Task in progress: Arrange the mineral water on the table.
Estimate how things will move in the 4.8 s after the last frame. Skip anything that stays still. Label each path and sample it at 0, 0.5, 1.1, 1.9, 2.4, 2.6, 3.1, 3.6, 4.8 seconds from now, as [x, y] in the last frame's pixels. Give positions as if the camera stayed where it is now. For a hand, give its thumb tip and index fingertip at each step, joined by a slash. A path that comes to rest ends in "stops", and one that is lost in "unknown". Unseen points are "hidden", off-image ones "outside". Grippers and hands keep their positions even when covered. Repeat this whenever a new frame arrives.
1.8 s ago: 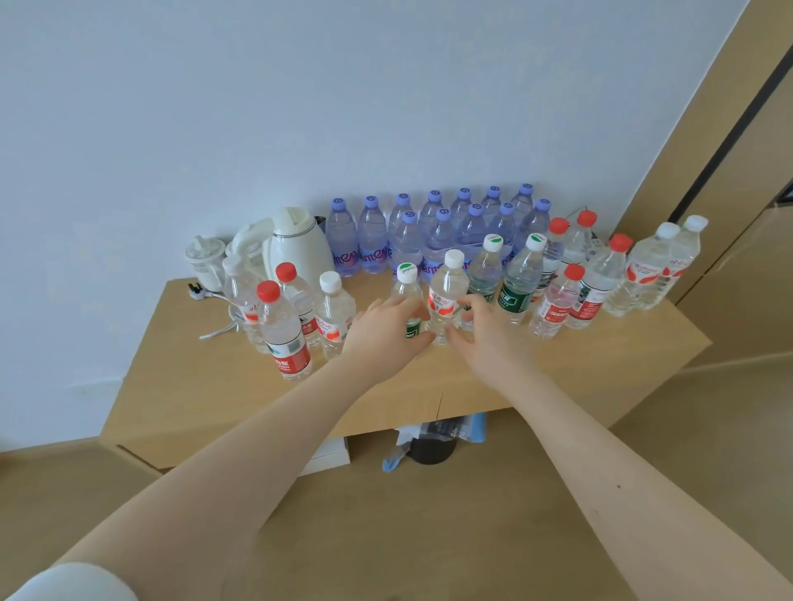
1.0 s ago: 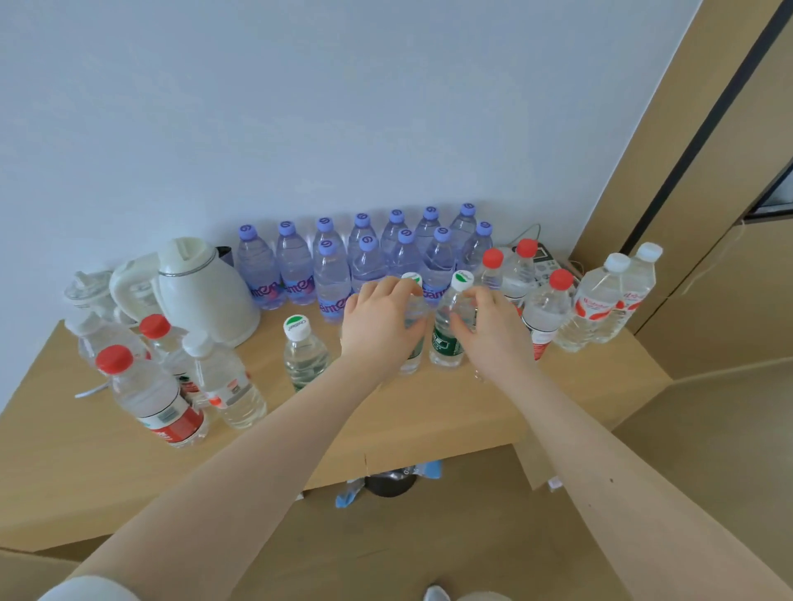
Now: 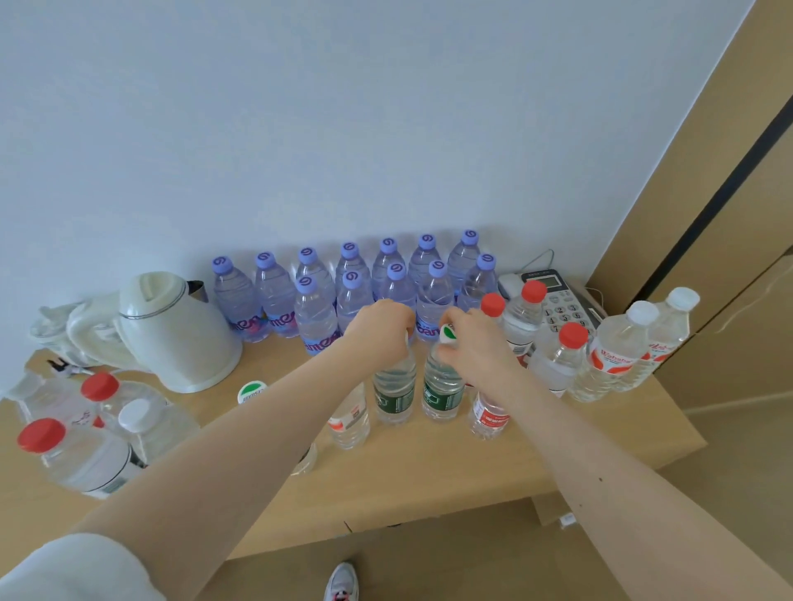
green-label water bottle: [394, 382] [367, 338] [239, 337] [239, 324] [247, 326] [250, 317] [254, 314] [248, 308] [248, 308]
green-label water bottle: [444, 378] [419, 339] [330, 339] [327, 343] [333, 346] [332, 347] [331, 342] [283, 342] [226, 321]
left hand: [393, 339]/[406, 328] [361, 299]/[372, 289] [240, 301]/[246, 295] [247, 284]/[243, 279] [246, 282]/[262, 283] [253, 277]/[266, 275] [261, 277]/[274, 270] [212, 252]/[211, 236] [155, 286]/[154, 277]
right hand: [440, 345]/[443, 323] [409, 303]/[408, 283] [316, 308]/[315, 295] [308, 307]/[307, 298] [307, 307]/[321, 303] [310, 306]/[322, 299] [315, 309]/[328, 295] [261, 303]/[273, 295] [208, 290]/[219, 278]

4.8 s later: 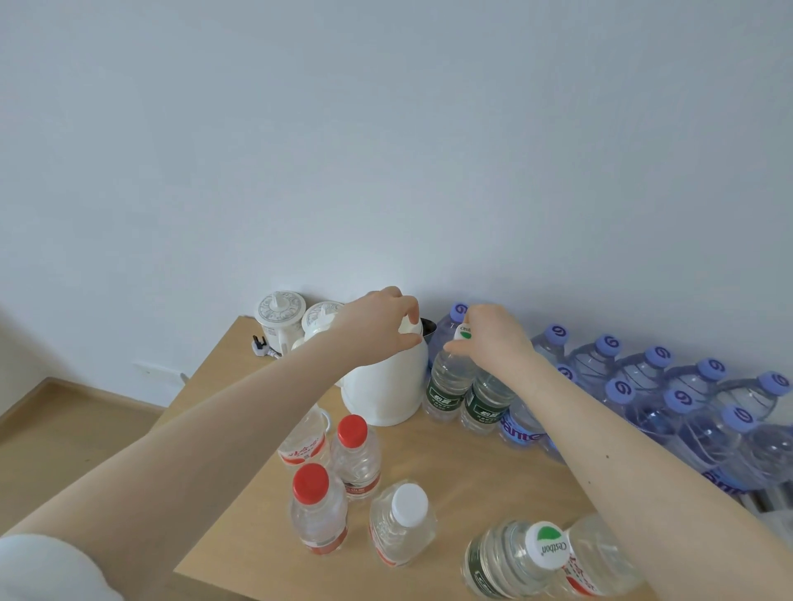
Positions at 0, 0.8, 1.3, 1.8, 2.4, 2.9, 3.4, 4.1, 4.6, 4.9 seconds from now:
green-label water bottle: [450, 378] [457, 362] stops
green-label water bottle: [511, 560] [511, 560] [511, 560] [509, 568] [470, 466] [436, 430] [438, 428] [443, 422] stops
left hand: [420, 331]/[414, 316] [496, 414]/[485, 386] [509, 571]/[492, 515] [488, 504]/[480, 457] [432, 402]/[428, 371] [428, 387]/[420, 360] [419, 390]/[413, 365] [419, 378]/[412, 355] [397, 368]/[392, 344] [343, 359]/[339, 339]
right hand: [452, 343]/[476, 339] [517, 402]/[520, 376] [523, 569]/[525, 503] [498, 543]/[523, 516] [480, 441]/[475, 414] [470, 398]/[438, 393] [443, 387]/[451, 376] [452, 388]/[444, 372] [443, 356]/[429, 335] [374, 364]/[368, 338]

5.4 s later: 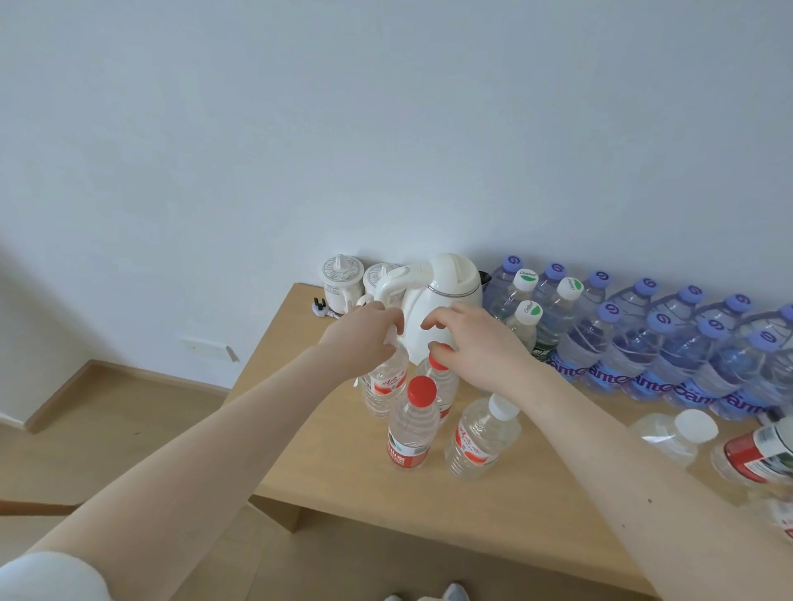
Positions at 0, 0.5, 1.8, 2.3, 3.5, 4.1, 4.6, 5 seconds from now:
white-cap bottle with red-and-white label: [385, 377] [374, 382] outside [597, 475] [585, 381] [590, 385] [592, 371] [591, 373]
white-cap bottle with red-and-white label: [482, 436] [482, 436] [615, 570] [632, 454] [618, 385] [623, 386] stops
left hand: [392, 341]/[397, 327] [383, 346]/[391, 341] [563, 511]/[513, 450] [600, 377]/[562, 359] [596, 334]/[569, 322] [599, 366]/[580, 337] [584, 340]/[576, 325] [599, 331]/[577, 317]
right hand: [431, 337]/[422, 319] [450, 352]/[446, 337] [660, 541]/[661, 481] [666, 413]/[674, 382] [638, 352]/[635, 334] [623, 354]/[631, 338] stops

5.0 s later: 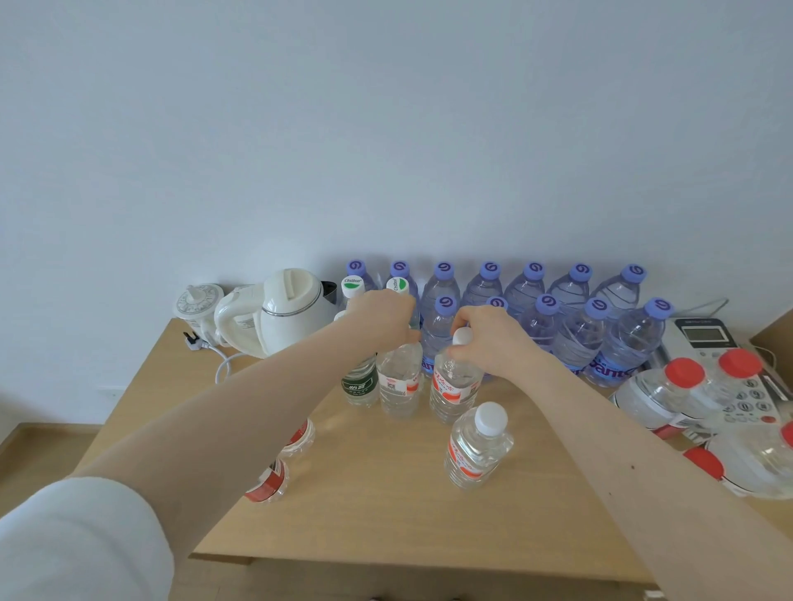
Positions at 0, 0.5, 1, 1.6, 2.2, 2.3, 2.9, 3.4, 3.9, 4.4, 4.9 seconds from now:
white-cap bottle with red-and-white label: [399, 378] [402, 375] [394, 370] [393, 368] [395, 369] [394, 369] [395, 355] stops
white-cap bottle with red-and-white label: [455, 380] [454, 381] [447, 378] [437, 368] [438, 371] [438, 371] [449, 366] stops
white-cap bottle with red-and-white label: [477, 445] [477, 445] [477, 445] [477, 445] [477, 445] [477, 445] [477, 445] [477, 445] [477, 453] [600, 483] outside
left hand: [422, 330]/[401, 318] [417, 327]/[404, 317] [409, 322]/[396, 314] [409, 322]/[399, 310] [410, 323]/[399, 311] [410, 324]/[399, 310] [435, 313]/[424, 288] [515, 401]/[506, 370] [499, 434]/[516, 421] [659, 479]/[652, 450] outside
right hand: [449, 348]/[454, 335] [448, 352]/[455, 336] [443, 351]/[440, 339] [440, 339]/[424, 328] [439, 338]/[428, 323] [440, 339]/[428, 321] [454, 331]/[457, 301] [534, 406]/[538, 383] [597, 450]/[597, 428] [760, 491]/[760, 469] outside

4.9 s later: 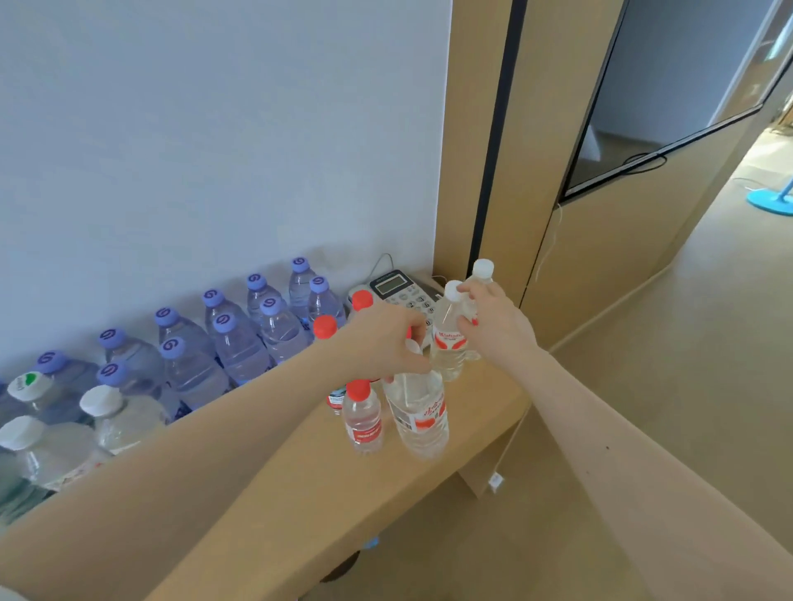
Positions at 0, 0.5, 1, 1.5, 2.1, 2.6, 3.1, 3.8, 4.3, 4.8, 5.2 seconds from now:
white-cap bottle with red-and-white label: [418, 405] [444, 388] [432, 415] [359, 478] [191, 475] [180, 419] [185, 410] [191, 408] [197, 400] stops
white-cap bottle with red-and-white label: [449, 331] [457, 340] [489, 384] [436, 438] [264, 447] [239, 398] [238, 386] [239, 382] [244, 371] stops
left hand: [424, 361]/[410, 346] [447, 353]/[444, 341] [441, 384]/[447, 375] [364, 430]/[366, 426] [197, 430]/[188, 428] [175, 381]/[182, 381] [182, 376]/[191, 369] [186, 382]/[191, 360] [202, 353]/[189, 321] [347, 299]/[340, 276] [451, 290]/[440, 272]
right hand: [464, 313]/[459, 284] [455, 325]/[450, 306] [466, 347]/[470, 336] [401, 399]/[414, 387] [237, 410]/[246, 393] [211, 367]/[218, 357] [212, 339]/[235, 339] [221, 347]/[225, 338] [226, 330]/[248, 320] [387, 286]/[395, 277] [485, 267]/[488, 251]

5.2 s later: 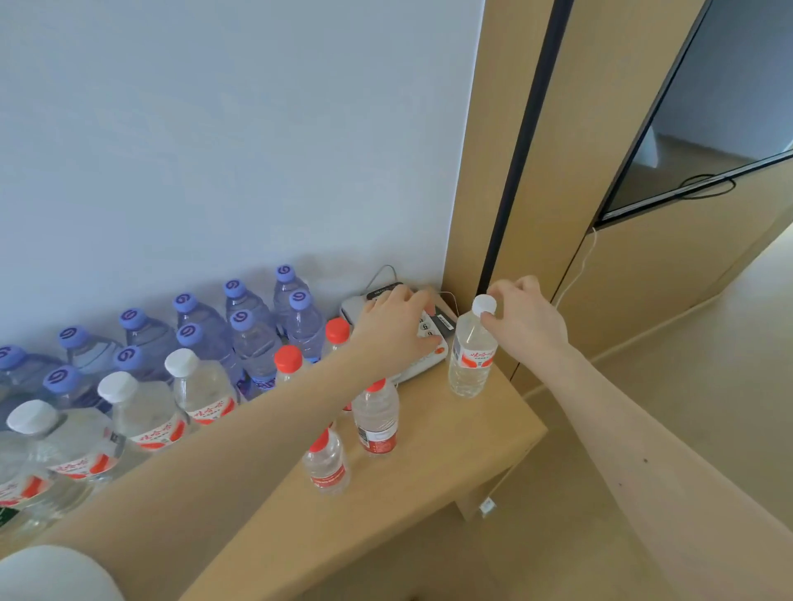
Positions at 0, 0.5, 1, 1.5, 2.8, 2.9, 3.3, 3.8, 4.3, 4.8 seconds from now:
white-cap bottle with red-and-white label: [472, 348] [470, 347] [414, 268] [185, 220] [265, 382] stops
left hand: [438, 334]/[429, 309] [423, 332]/[412, 310] [390, 274]/[367, 230] [104, 200]/[103, 165] [191, 354]/[196, 328] [191, 357]/[195, 332] [181, 361]/[181, 332] outside outside outside
right hand: [485, 307]/[492, 288] [462, 315]/[462, 300] [392, 228]/[393, 199] [119, 142]/[110, 94] [229, 349]/[231, 342] [230, 353]/[229, 343] [214, 355]/[217, 326] outside outside outside

